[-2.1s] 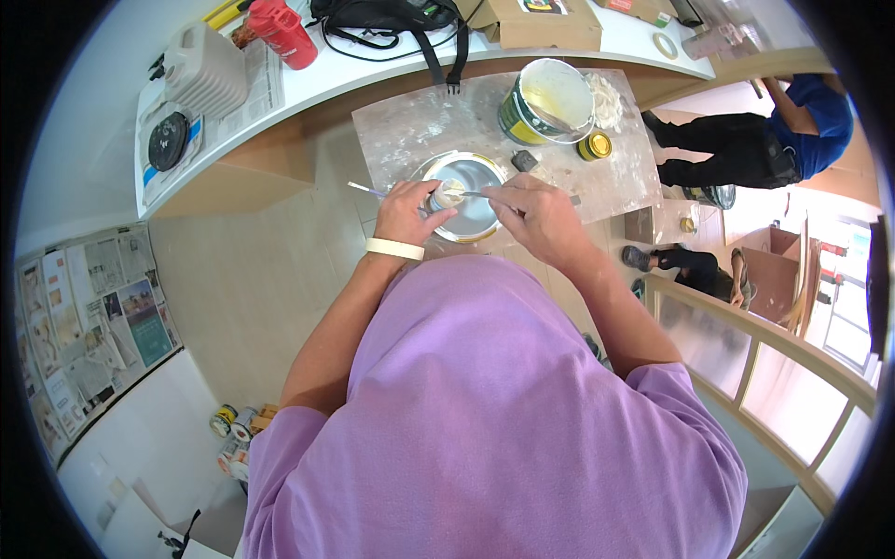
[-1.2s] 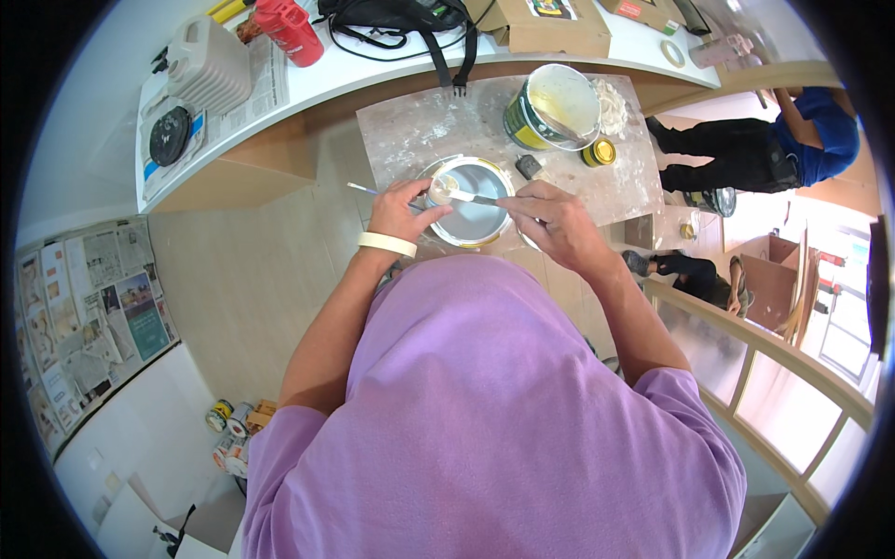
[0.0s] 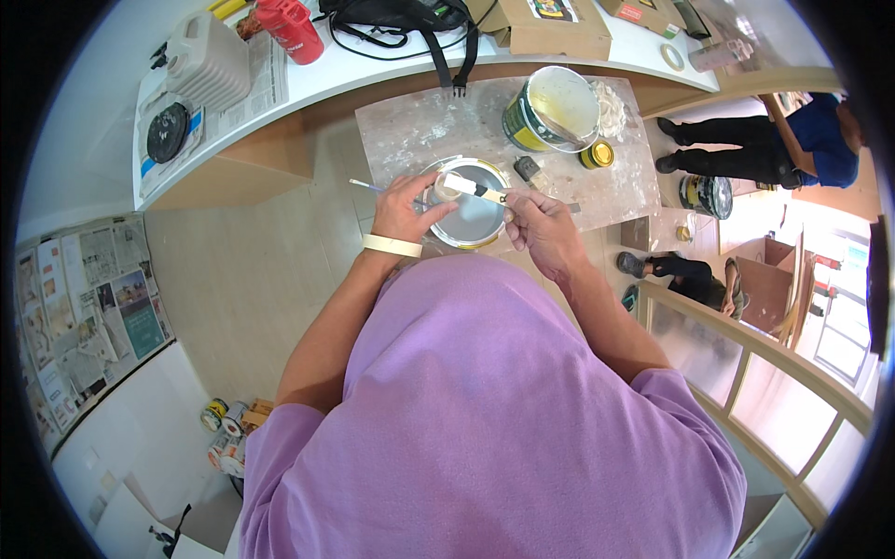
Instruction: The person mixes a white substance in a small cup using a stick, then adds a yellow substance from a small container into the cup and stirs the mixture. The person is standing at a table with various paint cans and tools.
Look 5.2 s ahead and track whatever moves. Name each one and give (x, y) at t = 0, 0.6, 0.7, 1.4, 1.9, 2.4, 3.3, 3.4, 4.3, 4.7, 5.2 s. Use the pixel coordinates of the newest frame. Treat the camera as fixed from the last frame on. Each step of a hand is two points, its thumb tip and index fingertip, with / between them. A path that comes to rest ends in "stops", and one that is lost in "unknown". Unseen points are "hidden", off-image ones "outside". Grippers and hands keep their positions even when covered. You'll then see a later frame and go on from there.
small plastic cup: (445, 187) (442, 190) (444, 190) (453, 176) (442, 163) (445, 164) (452, 171) (447, 172) (441, 178) (446, 184) (451, 188)
narrow metal putty knife (mixing stick): (489, 194) (501, 198) (500, 194) (497, 181) (490, 180) (492, 176) (492, 186) (499, 189) (521, 181) (507, 189) (481, 185)
thin blue paintbrush: (378, 187) (373, 189) (375, 188) (375, 184) (365, 173) (368, 176) (375, 179) (371, 179) (354, 177) (361, 179) (366, 182)
left hand: (453, 209)/(436, 176) (450, 209)/(434, 176) (452, 210)/(436, 178) (466, 197)/(441, 170) (458, 185)/(433, 160) (461, 187)/(437, 161) (464, 199)/(445, 169) (460, 200)/(439, 167) (443, 193)/(432, 160) (446, 199)/(439, 166) (449, 205)/(442, 171)
right hand: (512, 197)/(499, 201) (523, 203)/(511, 205) (523, 199)/(511, 202) (514, 204)/(511, 180) (513, 211)/(504, 190) (518, 208)/(509, 187) (517, 209)/(508, 189) (529, 211)/(519, 190) (551, 196)/(545, 183) (533, 202)/(530, 184) (500, 201)/(496, 189)

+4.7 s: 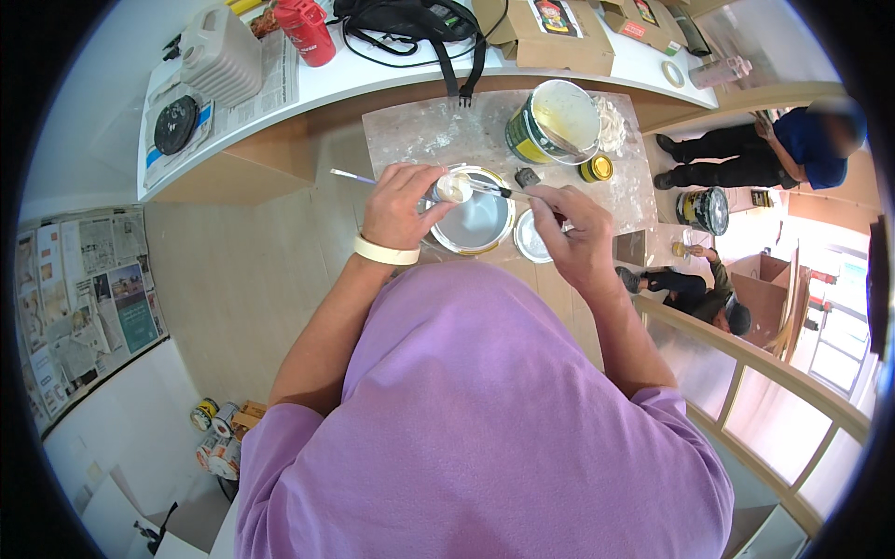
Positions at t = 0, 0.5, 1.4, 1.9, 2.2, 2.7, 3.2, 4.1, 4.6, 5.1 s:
small plastic cup: (450, 189) (455, 193) (464, 203) (454, 193) (453, 192) (428, 191) (410, 201) (400, 206) (405, 206) (455, 209)
narrow metal putty knife (mixing stick): (510, 194) (486, 189) (486, 196) (500, 188) (513, 189) (487, 198) (455, 211) (466, 209) (472, 207) (518, 205)
thin blue paintbrush: (368, 180) (372, 183) (384, 186) (380, 191) (379, 189) (362, 195) (345, 213) (337, 221) (340, 217) (390, 187)
left hand: (450, 204)/(444, 170) (452, 210)/(447, 176) (465, 220)/(457, 184) (462, 215)/(447, 180) (460, 213)/(443, 177) (437, 207)/(424, 174) (421, 218)/(401, 188) (410, 223)/(391, 196) (411, 223)/(395, 196) (448, 222)/(449, 193)
right hand: (535, 208)/(533, 191) (503, 205)/(500, 194) (513, 207)/(501, 193) (524, 186)/(520, 184) (542, 185)/(536, 190) (501, 200)/(503, 200) (464, 207)/(466, 208) (469, 202)/(468, 202) (486, 201)/(487, 207) (545, 203)/(540, 211)

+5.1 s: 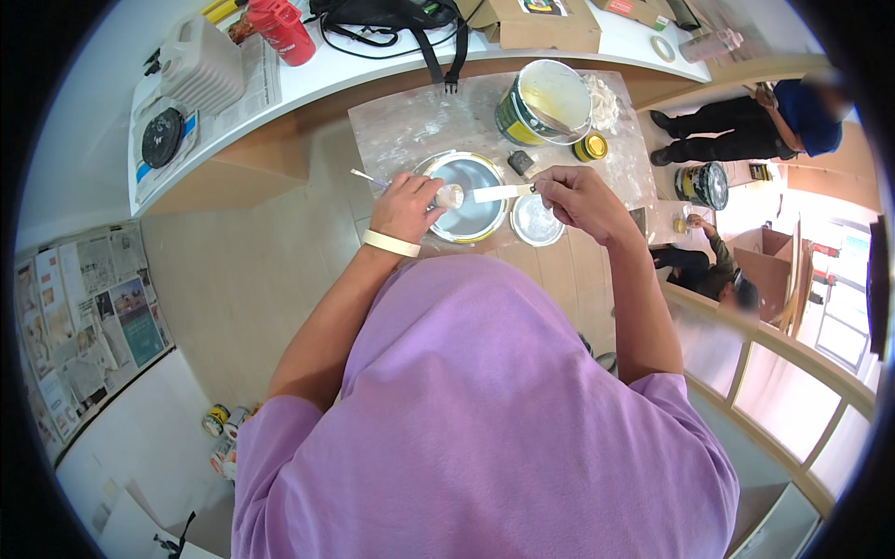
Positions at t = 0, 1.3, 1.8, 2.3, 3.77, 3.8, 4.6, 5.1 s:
narrow metal putty knife (mixing stick): (512, 190) (490, 191) (486, 199) (497, 194) (500, 188) (500, 188) (510, 192) (508, 194)
left hand: (442, 211)/(441, 182) (465, 219)/(451, 186) (460, 211)/(442, 183) (460, 212)/(442, 183) (456, 205)/(441, 173) (456, 205)/(441, 171) unknown
right hand: (539, 186)/(535, 195) (515, 202)/(505, 187) (517, 223)/(500, 202) (528, 215)/(512, 194) (527, 199)/(515, 194) (527, 198)/(514, 195) (539, 196)/(527, 198) (535, 199)/(524, 202)

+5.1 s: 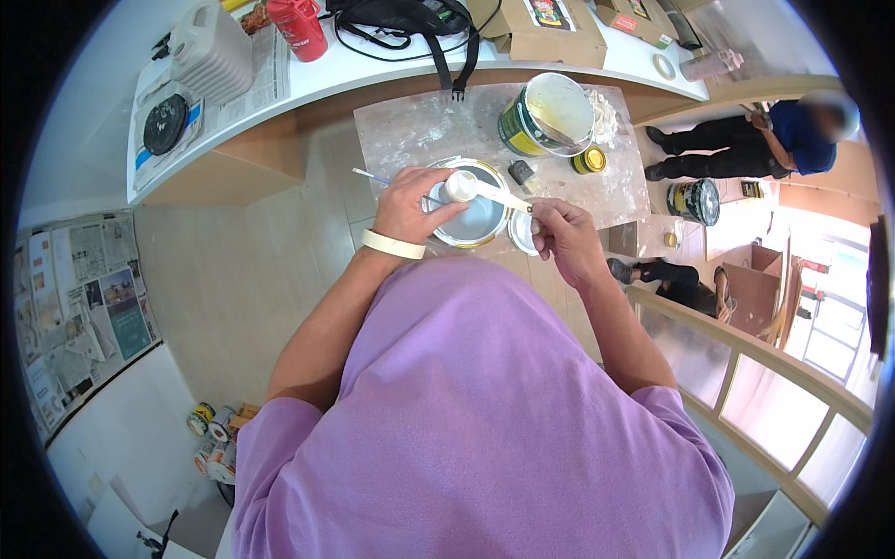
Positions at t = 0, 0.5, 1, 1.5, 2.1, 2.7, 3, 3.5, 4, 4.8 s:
small plastic cup: (459, 187) (477, 183) (460, 167) (465, 169) (459, 166) (454, 159) (463, 169) (462, 178) (461, 183) (448, 184)
narrow metal putty knife (mixing stick): (512, 201) (500, 174) (501, 185) (511, 170) (493, 181) (493, 180) (504, 174) (509, 186) (524, 193) (539, 235)
thin blue paintbrush: (385, 180) (400, 176) (384, 168) (386, 168) (381, 166) (378, 160) (384, 164) (384, 169) (379, 168) (379, 180)
left hand: (464, 207)/(453, 171) (485, 210)/(465, 176) (469, 192)/(450, 161) (474, 198)/(454, 164) (466, 192)/(448, 158) (462, 186)/(446, 152) (467, 192)/(451, 155) (465, 201)/(451, 162) (461, 201)/(455, 163) (455, 205)/(442, 168)
right hand: (539, 207)/(527, 210) (521, 208)/(521, 183) (525, 225)/(519, 198) (539, 192)/(525, 185) (518, 212)/(511, 190) (520, 209)/(515, 187) (530, 188)/(512, 191) (536, 198)/(522, 206) (551, 205)/(538, 209) (546, 247)/(541, 247)

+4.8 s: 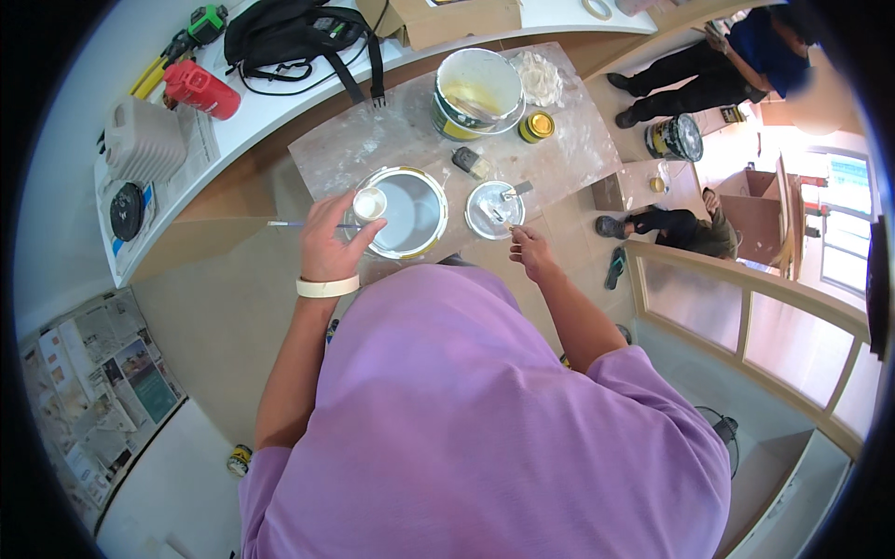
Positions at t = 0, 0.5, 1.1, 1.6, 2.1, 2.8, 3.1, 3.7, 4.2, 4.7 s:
small plastic cup: (368, 205) (376, 208) (384, 210) (381, 216) (383, 211) (384, 220) (388, 226) (386, 232) (391, 228) (391, 222)
narrow metal putty knife (mixing stick): (503, 218) (483, 181) (402, 219) (382, 210) (389, 196) (395, 221) (392, 218) (396, 240) (399, 224) (405, 215)
left hand: (381, 223)/(357, 192) (387, 225)/(366, 196) (390, 226)/(372, 195) (387, 228)/(370, 195) (392, 227)/(376, 194) (394, 237)/(378, 204) stops
right hand: (513, 229)/(509, 229) (503, 192)/(497, 193) (423, 225)/(419, 216) (394, 204)/(398, 197) (407, 192)/(410, 183) (408, 226)/(409, 216) (409, 216)/(409, 206) (407, 240)/(410, 232) (416, 223)/(423, 215) (422, 204)/(427, 194)

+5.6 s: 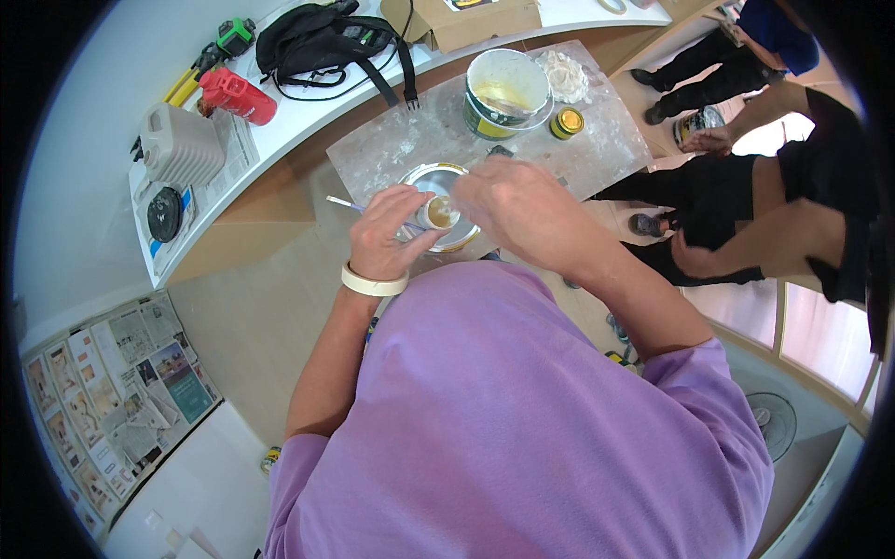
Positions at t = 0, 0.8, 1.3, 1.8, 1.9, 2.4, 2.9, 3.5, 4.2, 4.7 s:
narrow metal putty knife (mixing stick): (452, 204) (451, 207) (454, 199) (445, 202) (448, 191) (442, 207) (447, 198) (461, 180) (446, 190) (440, 198)
right hand: (467, 209)/(471, 197) (464, 206)/(465, 198) (476, 196)/(472, 187) (463, 199)/(461, 187) (464, 185)/(465, 175) (457, 201)/(464, 195) (461, 185)/(467, 178) (486, 159)/(497, 164) (460, 182)/(469, 172) (454, 200)/(461, 192)

